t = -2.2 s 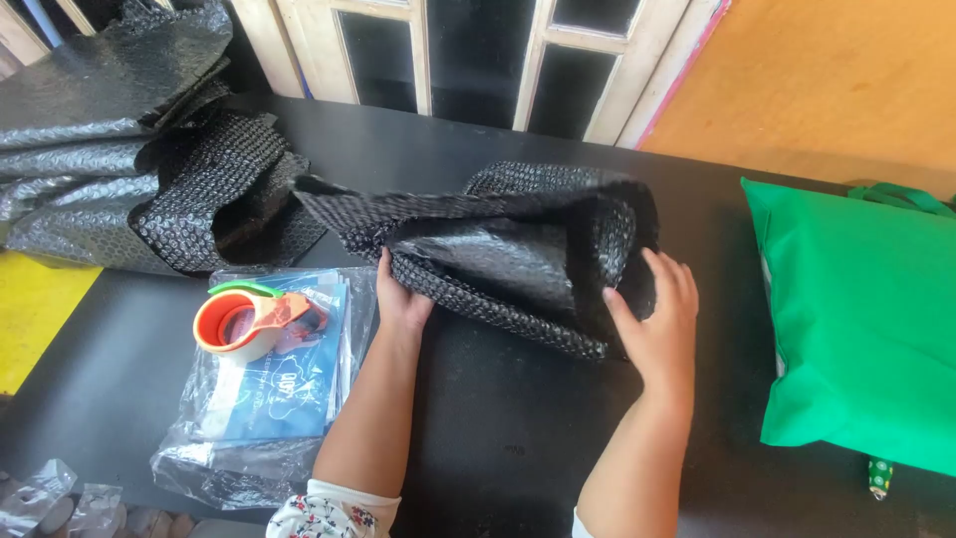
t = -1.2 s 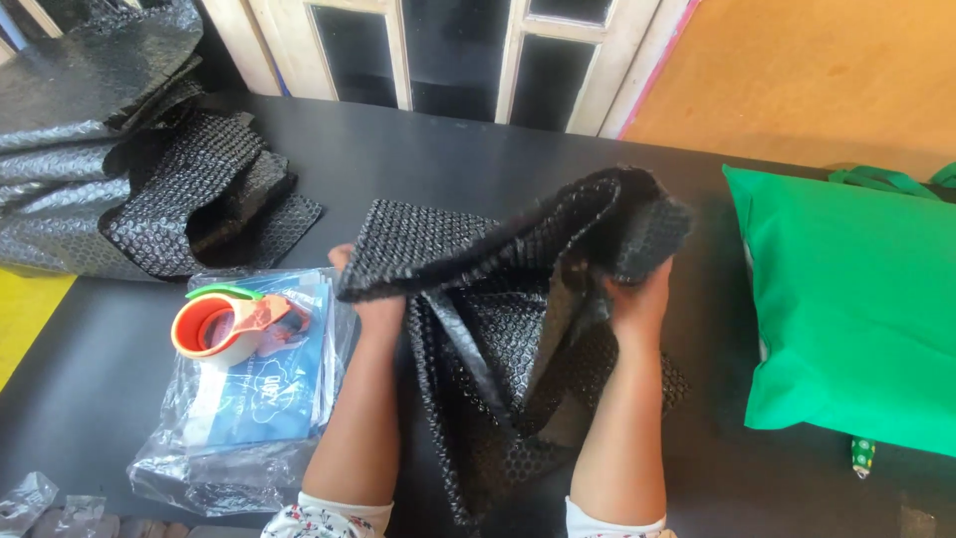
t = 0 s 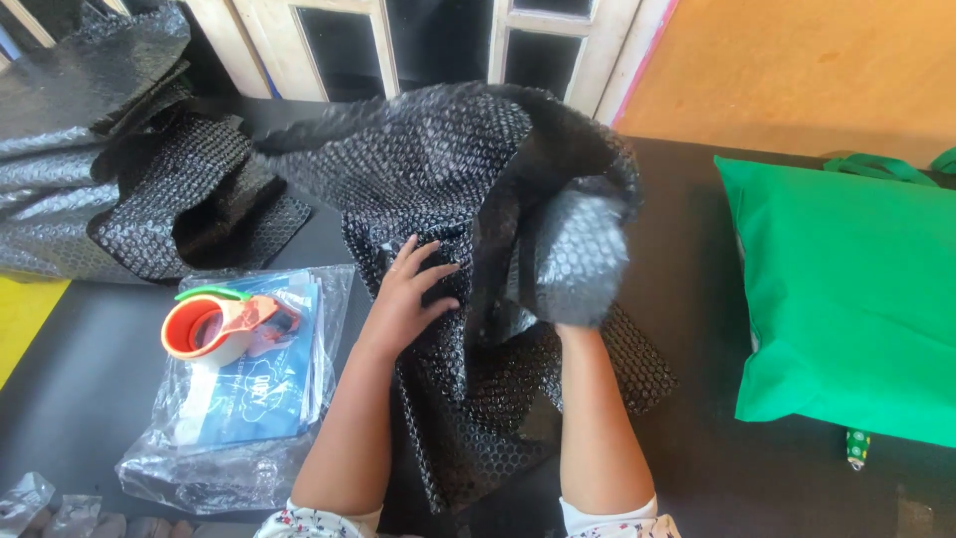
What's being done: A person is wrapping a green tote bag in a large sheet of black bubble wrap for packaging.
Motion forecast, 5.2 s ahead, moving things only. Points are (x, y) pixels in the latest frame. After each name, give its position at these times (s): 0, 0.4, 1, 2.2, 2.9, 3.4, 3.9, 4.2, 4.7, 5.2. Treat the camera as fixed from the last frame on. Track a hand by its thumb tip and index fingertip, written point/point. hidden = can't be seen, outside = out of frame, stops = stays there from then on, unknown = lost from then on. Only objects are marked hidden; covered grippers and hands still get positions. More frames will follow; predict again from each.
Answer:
large black bubble wrap sheet: (485, 276) (476, 276) (460, 272) (547, 266) (504, 256) (503, 254) (493, 269) (495, 266) (508, 263) (480, 313)
orange tape dispenser: (220, 326) (220, 326) (220, 326) (220, 326) (194, 334) (107, 320) (87, 337) stops
clear plastic bag with blue leaflets: (239, 389) (239, 389) (239, 389) (239, 389) (196, 413) (78, 420) (3, 465) stops
left hand: (457, 304)/(456, 267) (389, 296)/(404, 249) (363, 243)/(370, 251) (380, 253)/(362, 236) (310, 351)/(265, 301) (220, 352)/(183, 303) (438, 351)/(423, 317) (461, 330)/(422, 300) (466, 312)/(465, 299) (305, 342)/(301, 288)
right hand: (582, 285)/(598, 240) (554, 281)/(534, 253) (498, 282)/(461, 249) (668, 267)/(707, 252) (568, 279)/(611, 260) (567, 284)/(602, 271) (571, 300)/(593, 274) (562, 319)/(558, 290) (521, 358)/(527, 307) (565, 448)/(578, 374)

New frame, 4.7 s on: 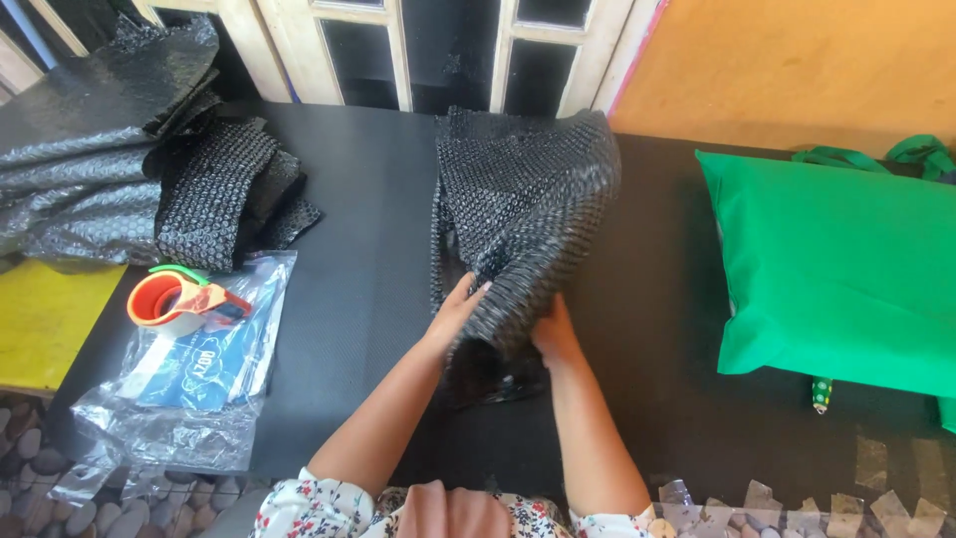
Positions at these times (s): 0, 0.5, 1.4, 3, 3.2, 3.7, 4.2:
large black bubble wrap sheet: (515, 239) (495, 280) (484, 238) (267, 183) (269, 198) (290, 225) (298, 249)
left hand: (478, 285)/(476, 275) (343, 309)/(338, 263) (364, 111)/(388, 70) (8, 99)/outside (47, 163)/outside (346, 379)/(302, 352) (416, 430)/(389, 423)
right hand: (531, 318)/(535, 275) (572, 391)/(580, 329) (547, 356)/(580, 336) (462, 380)/(477, 294) (447, 371)/(463, 295) (502, 307)/(505, 298) (466, 267)/(485, 244)

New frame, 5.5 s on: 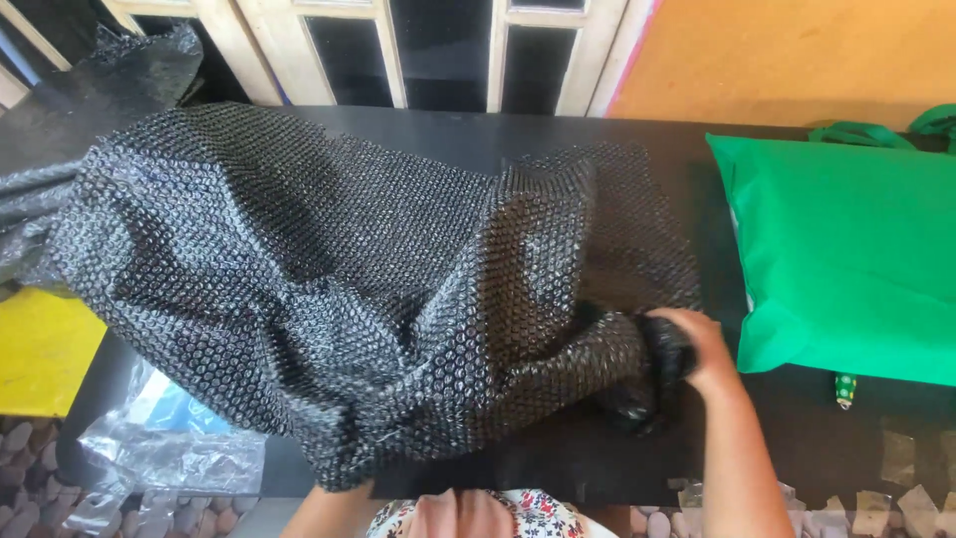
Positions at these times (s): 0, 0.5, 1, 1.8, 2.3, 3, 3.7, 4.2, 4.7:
large black bubble wrap sheet: (381, 291) (394, 286) (378, 299) (389, 305) (412, 297) (438, 313) (428, 305) stops
green tote bag: (844, 257) (844, 257) (844, 257) (844, 257) (844, 257) (911, 248) (796, 306) (789, 302) (665, 255)
right hand: (646, 349)/(647, 310) (714, 323)/(714, 291) (724, 397)/(715, 393) (563, 328)/(577, 289) (631, 304)/(643, 272) (847, 264)/(863, 290) (608, 368)/(622, 375) unknown

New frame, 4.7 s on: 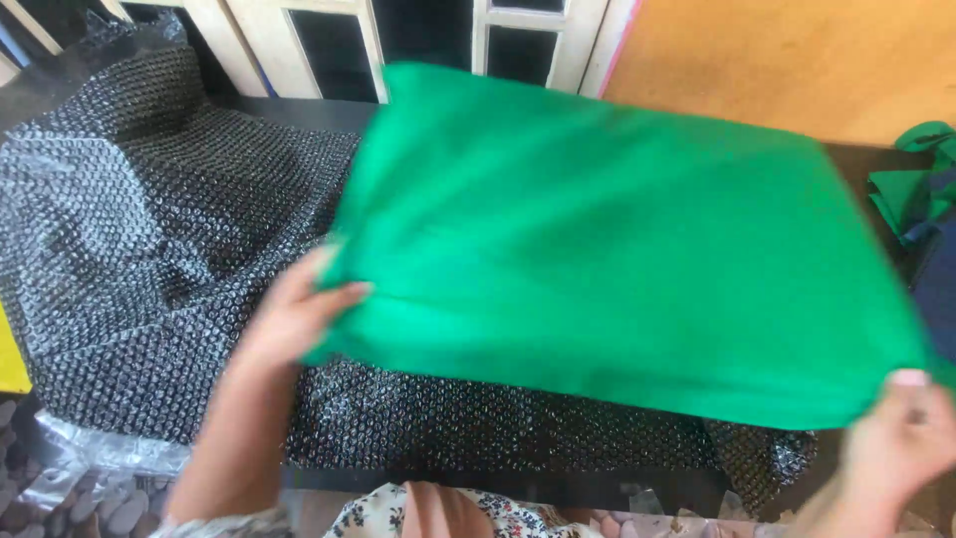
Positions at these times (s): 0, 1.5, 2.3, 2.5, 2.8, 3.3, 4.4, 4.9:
large black bubble wrap sheet: (284, 254) (520, 420) (538, 409) (538, 409) (538, 409) (538, 409) (257, 315) (343, 359)
green tote bag: (612, 254) (574, 264) (626, 149) (598, 198) (575, 276) (568, 277) (583, 271) (607, 267)
left hand: (363, 294)/(360, 250) (415, 314)/(382, 265) (347, 191)/(312, 117) (381, 272)/(355, 203) (403, 321)/(378, 273) (360, 321)/(342, 280) (117, 401)/(119, 406) (409, 383)/(415, 378)
right hand: (871, 372)/(855, 407) (879, 310)/(937, 296) outside (885, 269)/(873, 302) (788, 328)/(792, 326) (774, 326)/(793, 323) (414, 351)/(406, 342) (461, 313)/(446, 293)

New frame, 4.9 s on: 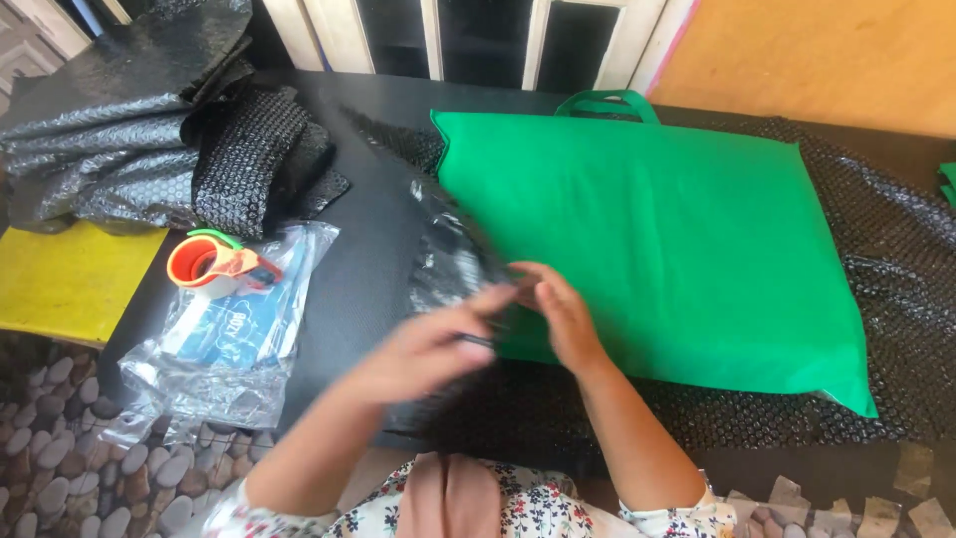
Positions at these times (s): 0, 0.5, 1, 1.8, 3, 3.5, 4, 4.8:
large black bubble wrap sheet: (448, 314) (484, 310) (520, 199) (558, 170) (407, 220) (382, 240) (353, 271) (366, 278)
green tote bag: (642, 251) (642, 251) (642, 251) (642, 251) (578, 274) (575, 254) (563, 264) (563, 264)
left hand: (480, 352)/(484, 347) (477, 266)/(485, 255) (471, 119)/(454, 99) (430, 67)/(418, 70) (332, 277)/(316, 234) (315, 260)/(314, 238) (337, 253)/(328, 231) (337, 275)/(321, 243)
right hand: (530, 287)/(511, 268) (547, 297)/(559, 278) (549, 293)/(559, 279) (558, 293)/(569, 283) (720, 357)/(723, 330) (577, 306)/(590, 264) (436, 326)/(459, 330) (509, 359)/(501, 333)

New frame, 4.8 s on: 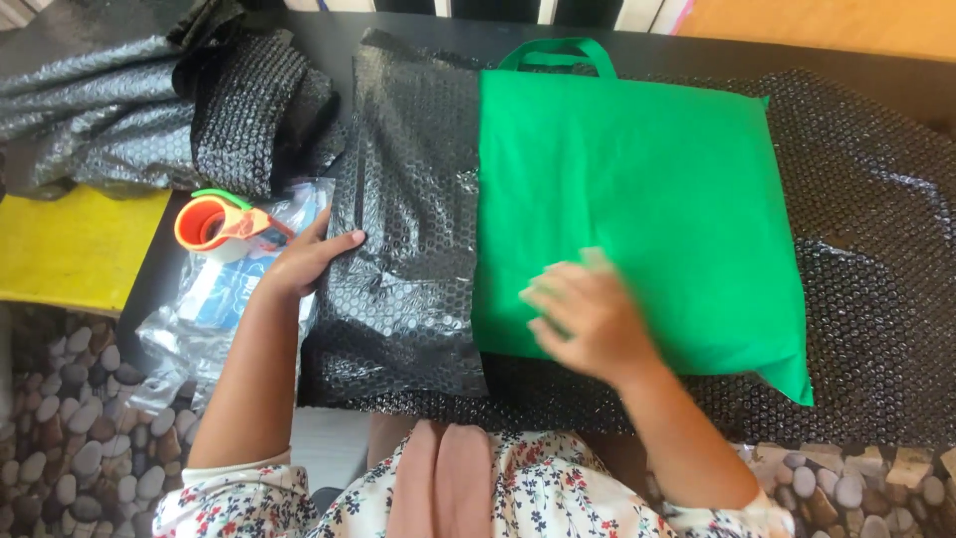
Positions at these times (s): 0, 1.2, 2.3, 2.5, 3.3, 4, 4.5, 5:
large black bubble wrap sheet: (411, 232) (381, 222) (548, 240) (547, 234) (543, 235) (528, 227) (529, 223) (532, 232)
left hand: (356, 234)/(336, 200) (330, 235)/(297, 188) (456, 232)/(435, 224) (445, 235)/(427, 235) (451, 268)/(436, 243) (388, 254)/(377, 195) (479, 195)/(469, 145) (450, 192)/(460, 147)
right hand: (545, 317)/(538, 290) (909, 292)/outside (538, 363)/(480, 367) (555, 386)/(515, 366) (550, 401)/(531, 384) (692, 317)/(707, 252) (593, 228)/(608, 171) (586, 238)/(594, 188)

